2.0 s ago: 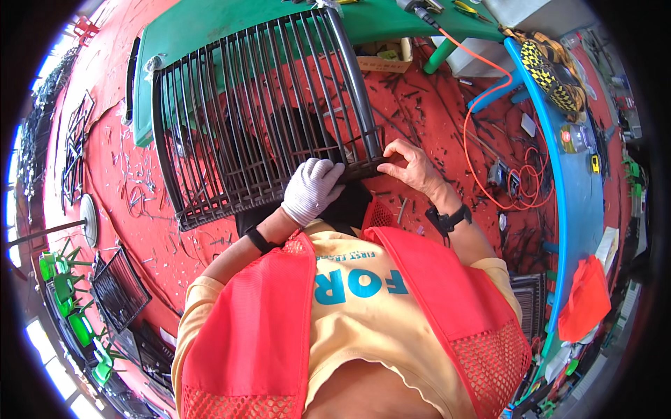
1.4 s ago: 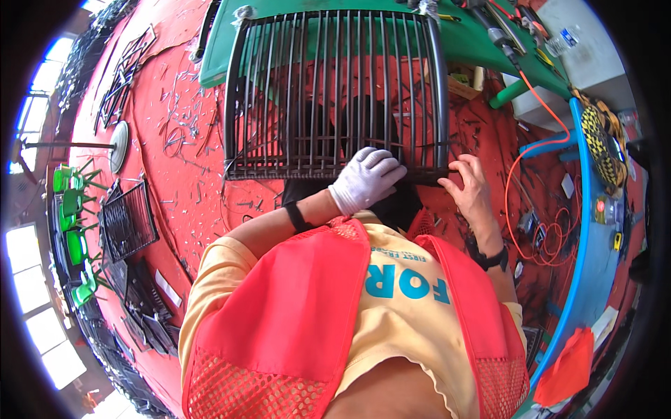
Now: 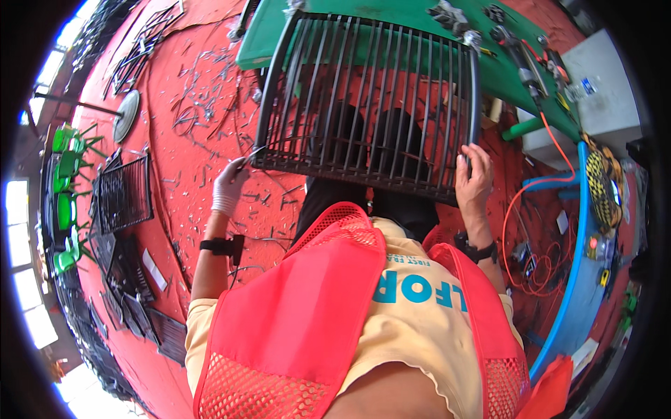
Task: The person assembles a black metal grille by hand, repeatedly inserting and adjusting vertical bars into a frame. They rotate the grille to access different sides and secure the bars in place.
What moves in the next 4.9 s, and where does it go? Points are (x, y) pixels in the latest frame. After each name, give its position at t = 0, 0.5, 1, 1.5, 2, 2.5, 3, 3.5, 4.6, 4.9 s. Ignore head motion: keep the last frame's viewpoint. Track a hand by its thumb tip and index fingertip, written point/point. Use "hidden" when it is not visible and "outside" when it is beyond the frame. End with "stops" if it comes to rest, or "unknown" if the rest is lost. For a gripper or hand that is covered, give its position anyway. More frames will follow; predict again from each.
black metal grille frame: (369, 103) (375, 103) (372, 104) (372, 103) (372, 103) (371, 111) (366, 120) (386, 118) (425, 118) (441, 111)
thin black wicker strip: (351, 144) (366, 147) (371, 111) (363, 111) (373, 84) (389, 51) hidden hidden (477, 169) (483, 170)
left hand: (245, 172)/(244, 158) (237, 116)/(241, 115) (246, 64)/(250, 63) (256, 74)/(258, 74) (268, 59)/(263, 68) outside/(298, 2) (294, 5)/(287, 14) outside/(272, 10) outside outside
right hand: (460, 157)/(465, 148) (472, 169)/(473, 166) (500, 154)/(492, 159) (473, 141)/(477, 129) (482, 106)/(483, 109) (479, 75)/(481, 81) (466, 78)/(466, 73) (479, 85)/(478, 81) (554, 51)/(553, 54) (570, 55)/(559, 60)

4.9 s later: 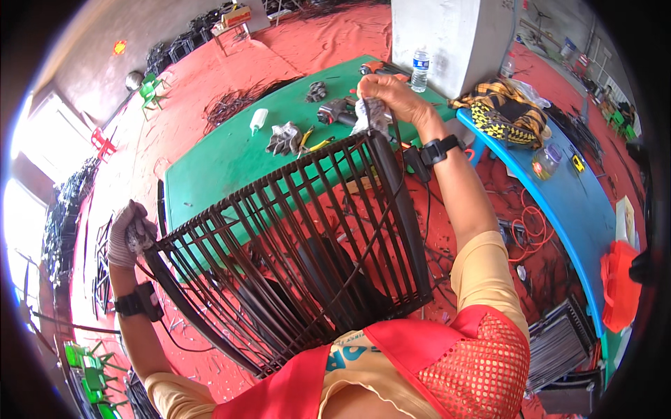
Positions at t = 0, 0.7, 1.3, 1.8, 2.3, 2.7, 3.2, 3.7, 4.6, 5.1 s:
black metal grille frame: (299, 251) (282, 256) (284, 263) (272, 261) (276, 261) (294, 265) (297, 268) (300, 268) (300, 249) (304, 249)
thin black wicker strip: (362, 260) (313, 294) (314, 306) (299, 307) (301, 299) (317, 303) (320, 300) (321, 303) (324, 292) (325, 301)
left hand: (129, 202)/(141, 212) (132, 214)/(143, 224) (154, 251)/(165, 254) (134, 258)/(146, 261) (152, 263)/(163, 282) (187, 283)/(198, 295) (205, 295)/(214, 301) (198, 292)/(208, 301) (305, 165)/(303, 152) (299, 157)/(301, 149)
right hand: (358, 85)/(358, 98) (335, 96)/(334, 107) (384, 140)/(375, 146) (385, 118)/(371, 121) (368, 131)/(375, 147) (385, 150)/(378, 168) (364, 163)/(365, 181) (357, 166)/(351, 184) (356, 146)/(345, 164) (353, 139)/(336, 151)

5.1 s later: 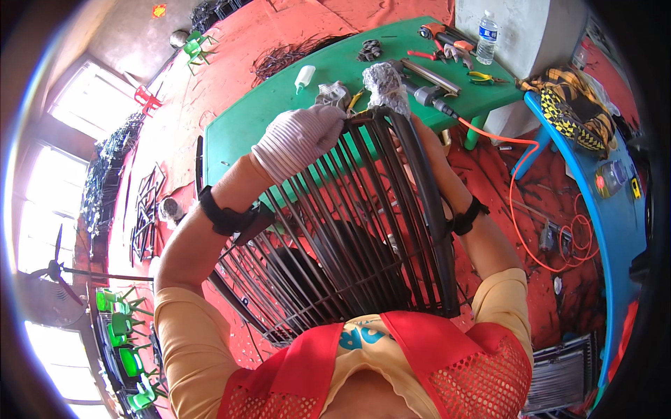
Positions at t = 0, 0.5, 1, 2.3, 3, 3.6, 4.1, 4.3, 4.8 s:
thin black wicker strip: (351, 286) (353, 273) (350, 269) (336, 228) (338, 233) (337, 247) (343, 246) (340, 257) (339, 245)
left hand: (337, 128)/(341, 118) (342, 120)/(343, 134) (341, 121)/(351, 115) (350, 120)/(353, 119) (322, 147)/(323, 141) (313, 137)/(316, 140) (321, 139)/(326, 151) (304, 142)/(307, 156) (280, 170)/(282, 164)
right hand: (406, 110)/(386, 121) (414, 84)/(406, 97) (410, 87)/(404, 112) (415, 122)/(409, 136) (423, 130)/(411, 145) (414, 131)/(407, 144) (416, 150)/(409, 162) (411, 164)/(405, 176) (447, 170)/(446, 183)

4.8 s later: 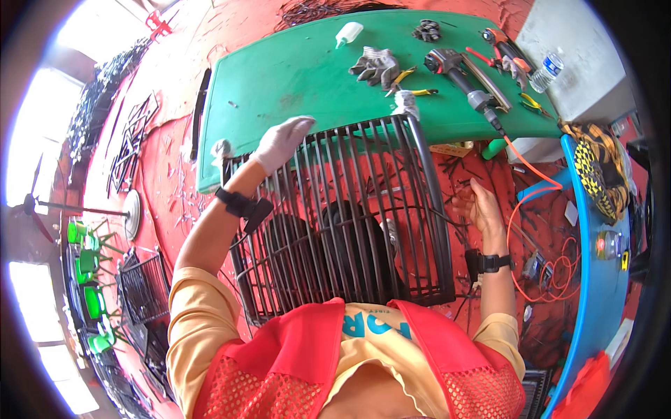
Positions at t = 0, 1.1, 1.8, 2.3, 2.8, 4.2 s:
black metal grille frame: (338, 218) (346, 213) (344, 212) (346, 211) (359, 203) (344, 213)
thin black wicker strip: (341, 222) (343, 221) (346, 228) (349, 239) (346, 244) (343, 249)
left hand: (301, 127)/(303, 121) (258, 212)/(262, 210) (165, 273)/(167, 275) (175, 252)/(178, 257) (197, 241)/(198, 233) (241, 272)/(245, 276)
right hand: (472, 178)/(467, 191) (480, 187)/(477, 195) (448, 205)/(445, 206) (447, 206)/(443, 210) (459, 207)/(451, 210) (465, 251)/(465, 255)

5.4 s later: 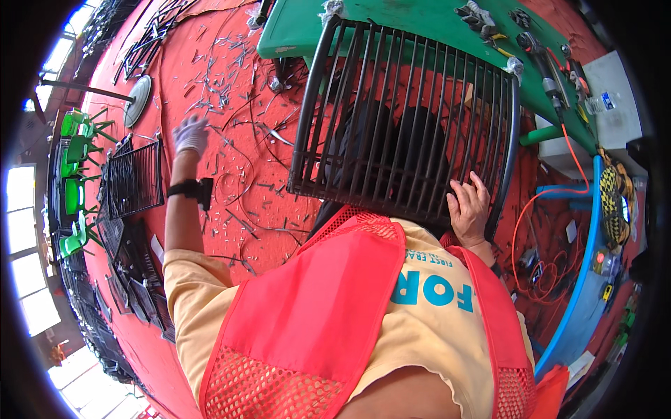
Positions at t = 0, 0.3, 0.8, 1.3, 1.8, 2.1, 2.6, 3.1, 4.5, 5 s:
thin black wicker strip: (390, 189) (394, 175) (395, 174) (401, 175) (394, 186) (392, 187) hidden hidden (400, 197) (411, 198)
left hand: (210, 131)/(210, 120) (317, 158)/(315, 129) (304, 203)/(310, 162) (327, 206)/(349, 159) (327, 190)/(337, 168) (336, 201)/(345, 169) (369, 198)/(384, 165) (361, 199)/(366, 179) (311, 196)/(314, 169) (317, 197)/(309, 167)
right hand: (450, 194)/(454, 181) (449, 199)/(454, 184) (440, 232)/(449, 206) (437, 230)/(445, 179) (437, 218)/(445, 199) (435, 223)/(446, 195) (399, 194)/(400, 176) (389, 189)/(389, 183) (357, 191)/(342, 175) (366, 198)/(350, 181)

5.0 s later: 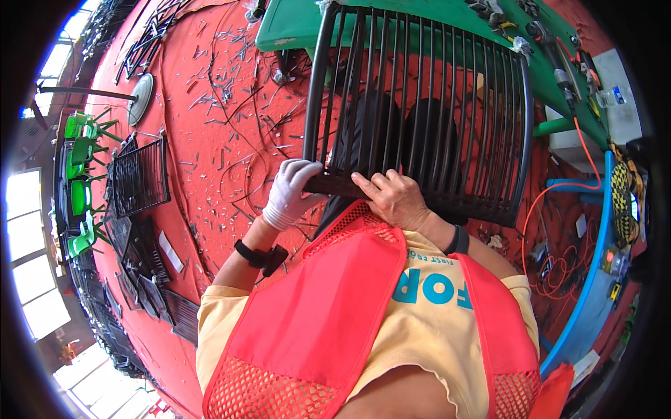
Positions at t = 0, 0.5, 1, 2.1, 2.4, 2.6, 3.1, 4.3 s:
left hand: (322, 192)/(313, 162) (279, 155)/(300, 162) (316, 167)/(312, 159) (342, 153)/(342, 149) (317, 150)/(318, 148) (328, 155)/(329, 153) (342, 154)/(344, 153) (334, 170)/(340, 171)
right hand: (373, 193)/(356, 176) (377, 199)/(361, 174) (348, 185)/(357, 189) (332, 169)/(340, 165) (333, 168)/(340, 165) (325, 170)/(330, 161) (303, 164)/(309, 159) (287, 166)/(295, 163)

